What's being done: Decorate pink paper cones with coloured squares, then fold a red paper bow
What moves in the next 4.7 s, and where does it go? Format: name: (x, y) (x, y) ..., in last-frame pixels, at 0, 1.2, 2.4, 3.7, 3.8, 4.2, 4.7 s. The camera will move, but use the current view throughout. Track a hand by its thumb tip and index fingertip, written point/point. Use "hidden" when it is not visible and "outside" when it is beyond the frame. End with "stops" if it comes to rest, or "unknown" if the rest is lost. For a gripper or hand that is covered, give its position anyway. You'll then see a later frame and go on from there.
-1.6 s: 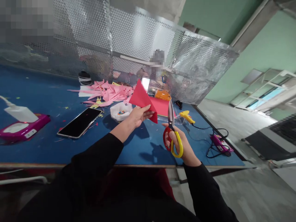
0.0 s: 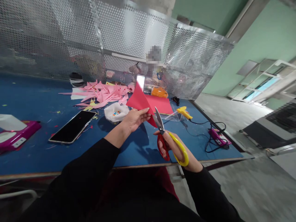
left hand: (149, 109)/(149, 110) (149, 110)/(150, 110) (150, 109)/(149, 110) (152, 109)/(150, 111) (152, 109)/(149, 110) (152, 111)/(149, 110) (152, 115)/(150, 113)
right hand: (163, 131)/(155, 134) (159, 132)/(154, 138) (160, 130)/(153, 136) (160, 131)/(159, 139) (161, 132)/(158, 139) (167, 132)/(162, 138) (165, 135)/(162, 138)

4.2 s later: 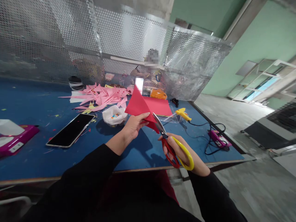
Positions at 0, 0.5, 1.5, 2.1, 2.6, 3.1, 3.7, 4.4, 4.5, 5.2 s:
folded red paper triangle: (139, 107) (140, 109) (134, 130) (134, 137) (133, 138) (133, 139) (134, 139) (135, 144) stops
scissors with red and yellow handles: (167, 139) (167, 139) (170, 153) (174, 156) (171, 160) (171, 161) (177, 165) (168, 162) (167, 162) (165, 162)
left hand: (150, 113)/(147, 112) (150, 117)/(148, 115) (136, 130)/(133, 124) (136, 135)/(133, 129) (135, 136)/(132, 130) (135, 137)/(132, 131) (135, 136)/(133, 131) (137, 140)/(135, 134) stops
right hand: (165, 135)/(160, 141) (162, 137)/(160, 141) (165, 165)/(163, 152) (173, 165)/(174, 166) (172, 167)/(170, 172) (173, 171)/(172, 173) (185, 173)/(171, 174) (168, 170)/(168, 174) (166, 170)/(169, 174) (163, 170)/(167, 174)

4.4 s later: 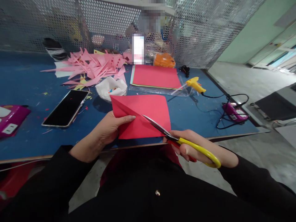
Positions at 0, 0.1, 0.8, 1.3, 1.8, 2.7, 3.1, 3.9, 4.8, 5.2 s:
folded red paper triangle: (137, 121) (137, 122) (137, 121) (132, 89) (134, 92) (134, 94) (135, 95) (136, 96) (140, 101) (140, 101)
scissors with red and yellow handles: (177, 140) (175, 140) (173, 140) (171, 106) (165, 102) (166, 104) (165, 105) stops
left hand: (138, 117)/(136, 110) (138, 117)/(136, 110) (138, 117)/(136, 110) (136, 81)/(132, 79) (138, 83)/(134, 81) (136, 82)/(134, 81) (137, 83)/(134, 83) (138, 84)/(136, 84) (139, 86)/(137, 86) (140, 86)/(138, 84)
right hand: (179, 150)/(175, 150) (176, 150)/(176, 151) (172, 150)/(175, 150) (166, 113)/(169, 114) (169, 107)/(162, 109) (168, 111)/(167, 112) (168, 113)/(163, 112) (165, 112)/(163, 112) (167, 115)/(157, 104) (167, 116)/(158, 106)

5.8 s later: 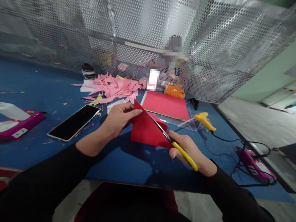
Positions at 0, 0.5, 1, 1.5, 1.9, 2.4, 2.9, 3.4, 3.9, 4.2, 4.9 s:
folded red paper triangle: (146, 129) (147, 133) (147, 133) (147, 132) (149, 135) (150, 138) stops
left hand: (145, 112)/(143, 110) (147, 116)/(145, 115) (147, 116)/(146, 114) (145, 114)/(143, 113) (146, 116)/(145, 114) (148, 119)/(148, 117) (147, 118)/(147, 116) (147, 118)/(146, 116) (148, 120)/(148, 119) (148, 120)/(147, 118) (146, 117)/(147, 118)
right hand: (171, 155)/(173, 146) (174, 159)/(170, 145) (173, 156)/(169, 146) (172, 156)/(165, 144) (173, 159)/(168, 145) (173, 156)/(160, 140) (170, 156)/(163, 144) (171, 160)/(165, 147) (170, 161)/(165, 146) (169, 160)/(165, 145) (169, 158)/(170, 148)

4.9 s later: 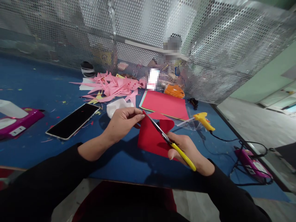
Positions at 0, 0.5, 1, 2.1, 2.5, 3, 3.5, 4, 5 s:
folded red paper triangle: (151, 138) (150, 141) (151, 142) (151, 143) (152, 144) (148, 136) (132, 129) stops
scissors with red and yellow handles: (170, 142) (169, 143) (170, 144) (166, 143) (168, 144) (178, 135) (173, 103) (157, 108) (159, 110)
left hand: (146, 116)/(146, 117) (147, 117)/(147, 119) (147, 118)/(148, 120) (147, 119)/(146, 122) (147, 120)/(145, 124) (143, 114)/(140, 116) (131, 105)/(130, 105) (130, 106)/(130, 107) (131, 107)/(130, 109)
right hand: (168, 157)/(169, 147) (171, 159)/(168, 147) (171, 157)/(167, 148) (170, 156)/(170, 148) (169, 155)/(172, 148) (185, 139)/(169, 129) (166, 101)/(171, 109) (163, 110)/(168, 110) (170, 145)/(165, 146)

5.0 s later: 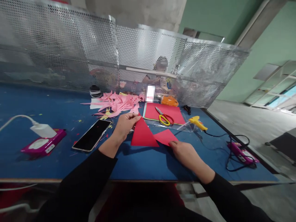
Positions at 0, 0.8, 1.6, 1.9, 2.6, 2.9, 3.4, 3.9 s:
folded red paper triangle: (143, 135) (146, 138) (146, 138) (149, 140) (147, 145) (145, 148) (124, 144) (147, 118)
scissors with red and yellow handles: (163, 117) hidden hidden (162, 119) (165, 117) (164, 116) (159, 120) (168, 114)
red paper offcut: (166, 138) (161, 113) (161, 113) (161, 113) (161, 113) (161, 113) hidden hidden
left hand: (142, 117)/(141, 119) (149, 123)/(149, 126) (151, 127)/(152, 127) (151, 124)/(152, 125) (150, 122)/(149, 123) (152, 123)/(150, 124) (149, 129)/(150, 132) (133, 107)/(148, 116)
right hand: (175, 146)/(171, 148) (148, 119)/(147, 120) (155, 116)/(154, 121) (163, 119)/(164, 118) (159, 119)/(163, 118) (157, 122)/(159, 117) (152, 128)/(156, 117) (161, 118)/(165, 114)

